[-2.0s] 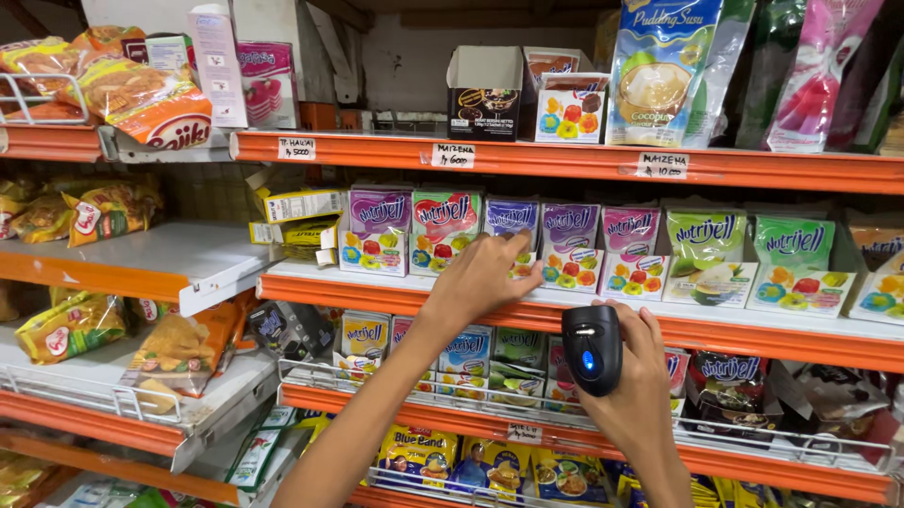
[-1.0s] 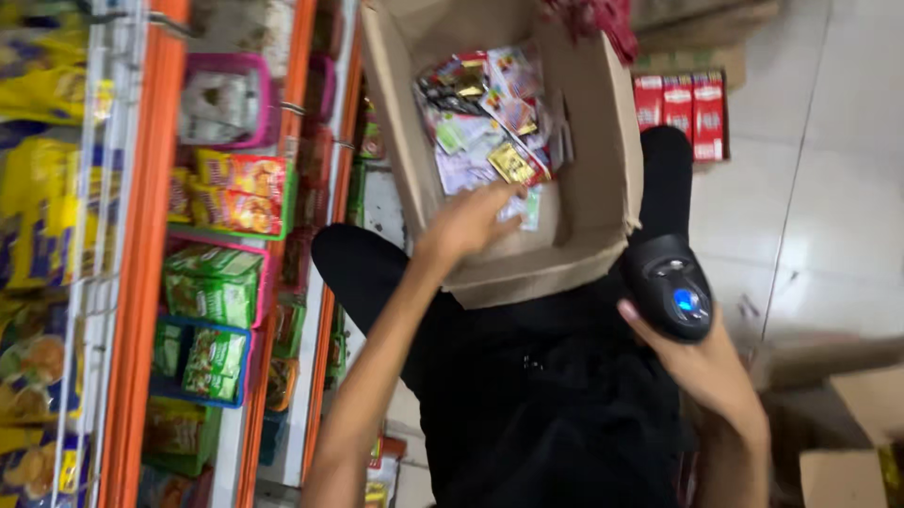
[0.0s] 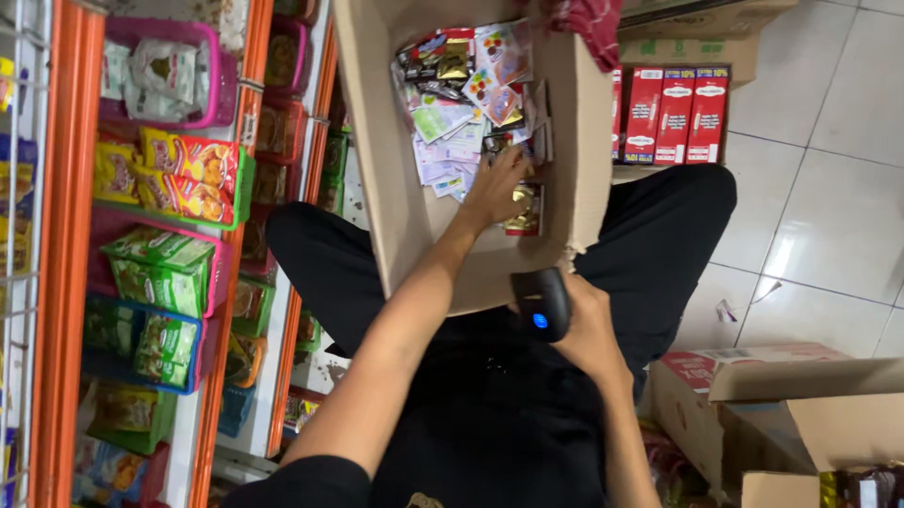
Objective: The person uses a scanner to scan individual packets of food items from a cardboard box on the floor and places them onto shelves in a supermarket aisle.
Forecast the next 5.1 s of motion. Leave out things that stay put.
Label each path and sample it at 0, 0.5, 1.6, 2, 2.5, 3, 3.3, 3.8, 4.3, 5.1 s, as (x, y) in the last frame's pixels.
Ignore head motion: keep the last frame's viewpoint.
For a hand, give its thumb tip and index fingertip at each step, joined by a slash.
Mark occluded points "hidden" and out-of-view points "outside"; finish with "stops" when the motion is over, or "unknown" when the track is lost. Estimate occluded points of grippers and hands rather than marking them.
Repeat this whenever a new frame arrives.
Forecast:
black barcode scanner: (541, 303) (554, 309) (556, 303) (555, 305) (646, 267) (511, 214) (452, 316) (477, 323) (464, 325) (394, 333)
lime green Nutrijell packet: hidden hidden hidden (489, 166) (536, 192) (428, 262) (314, 249) (344, 294) (381, 375) (150, 429)
left hand: (526, 203)/(525, 160) (474, 193)/(471, 130) (493, 191)/(493, 174) (482, 157)/(483, 151) (494, 215)/(500, 187) (425, 308)/(373, 236) (355, 283)/(296, 239) (355, 321)/(290, 283) (363, 401)/(322, 339) (205, 401)/(177, 395)
right hand: (519, 307)/(534, 285) (519, 305)/(538, 288) (520, 298)/(540, 287) (519, 300)/(541, 290) (594, 280)/(583, 248) (466, 263)/(489, 258) (428, 343)/(445, 345) (443, 349)/(457, 341) (430, 352)/(424, 311) (358, 363)/(354, 354)

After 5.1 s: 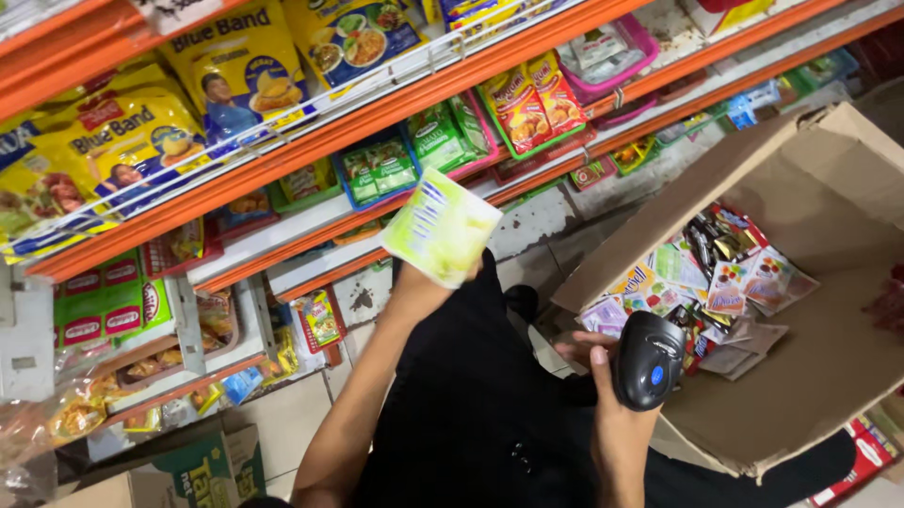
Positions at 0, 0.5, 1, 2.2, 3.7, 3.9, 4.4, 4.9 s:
black barcode scanner: (647, 360) (627, 339) (617, 242) hidden hidden hidden outside (794, 507)
lime green Nutrijell packet: (441, 227) (503, 292) (465, 256) hidden hidden hidden hidden hidden
left hand: (483, 252)/(479, 231) (506, 261)/(497, 234) (419, 199)/(410, 159) unknown
right hand: (595, 346)/(587, 336) (585, 361)/(571, 315) (510, 275)/(535, 250) unknown

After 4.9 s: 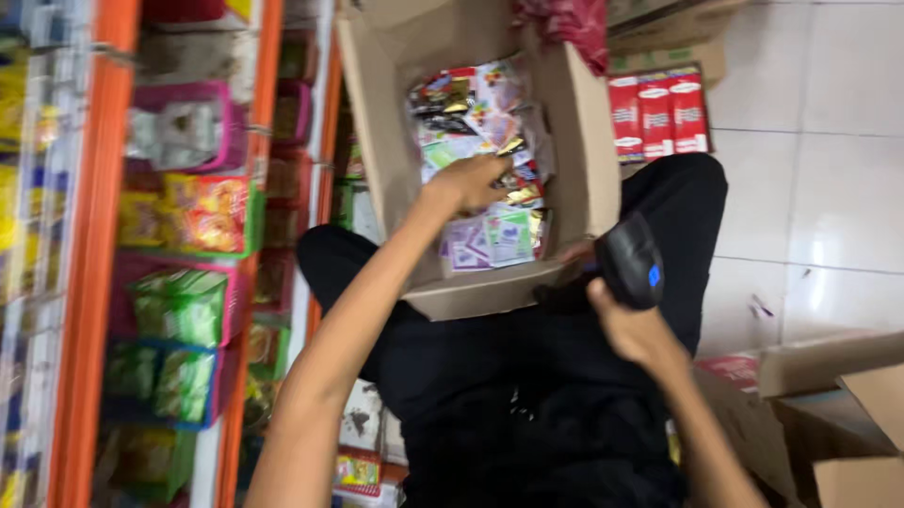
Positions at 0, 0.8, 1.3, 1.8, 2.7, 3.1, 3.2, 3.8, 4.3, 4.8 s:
black barcode scanner: (629, 262) (605, 265) (554, 346) (606, 340) (572, 293) (577, 292) (590, 293) (602, 291) (579, 276) (549, 284)
green and red Nutrijell packet: (508, 237) (549, 193) (486, 231) (511, 312) (473, 351) (453, 349) (335, 322) (453, 252) (423, 264) (420, 285)
left hand: (498, 202)/(504, 181) (546, 181)/(543, 163) (459, 221)/(452, 209) (494, 292)/(481, 270) (444, 350)/(449, 299) (415, 315)/(419, 284) (395, 305)/(402, 265) (444, 244)/(435, 219) (403, 249)/(390, 227) (377, 266)/(375, 260)
right hand: (585, 277)/(573, 258) (562, 271)/(584, 234) (550, 376)/(542, 353) (537, 355)/(556, 346) (511, 329)/(513, 299) (520, 311)/(546, 310) (534, 307)/(554, 309) (551, 298)/(557, 294) (529, 289)/(542, 287) (497, 301)/(496, 282)

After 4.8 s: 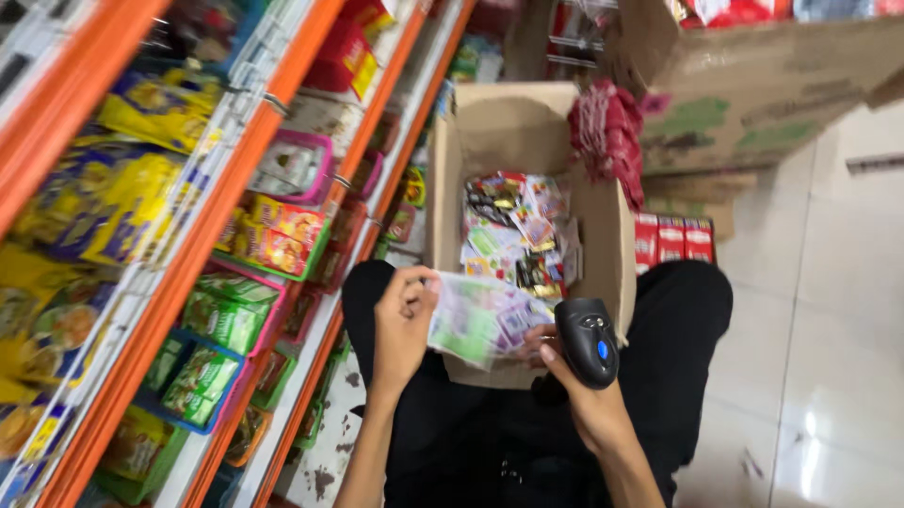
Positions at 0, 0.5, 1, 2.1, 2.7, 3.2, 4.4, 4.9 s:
black barcode scanner: (586, 341) (485, 221) outside hidden hidden hidden hidden hidden
green and red Nutrijell packet: (468, 319) (344, 266) outside hidden hidden hidden hidden hidden
left hand: (436, 292)/(435, 287) (266, 240)/(248, 189) outside unknown
right hand: (537, 347)/(538, 331) (409, 273)/(446, 262) outside/(100, 71) unknown

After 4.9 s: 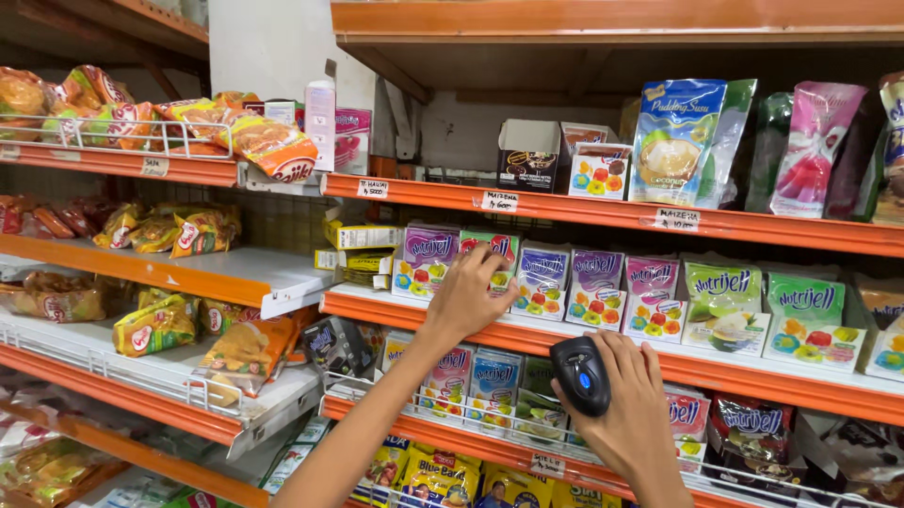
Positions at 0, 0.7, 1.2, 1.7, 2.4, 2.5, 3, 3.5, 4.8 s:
left hand: (515, 283)/(503, 268) outside unknown
right hand: (556, 386)/(594, 335) outside unknown

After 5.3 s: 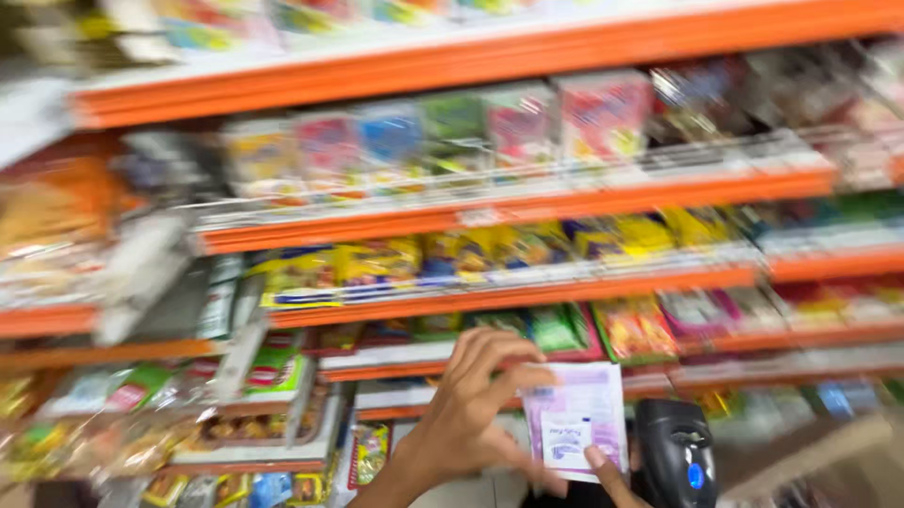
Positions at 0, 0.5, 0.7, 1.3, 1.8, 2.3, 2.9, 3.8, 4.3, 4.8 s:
black barcode scanner: (675, 452) (371, 160) (265, 103) (274, 97) (280, 92) (283, 82) (516, 418) outside outside outside
purple Nutrijell packet: (575, 419) (48, 27) outside outside outside outside hidden hidden hidden hidden
left hand: (563, 468)/(556, 403) (27, 109)/outside outside outside outside outside (626, 496)/(651, 484) outside outside outside
right hand: (578, 488)/(598, 468) (337, 180)/(358, 169) (322, 135)/(272, 48) (327, 128)/(281, 49) (321, 120)/(282, 48) (312, 118)/(294, 56) outside/(659, 472) outside outside outside

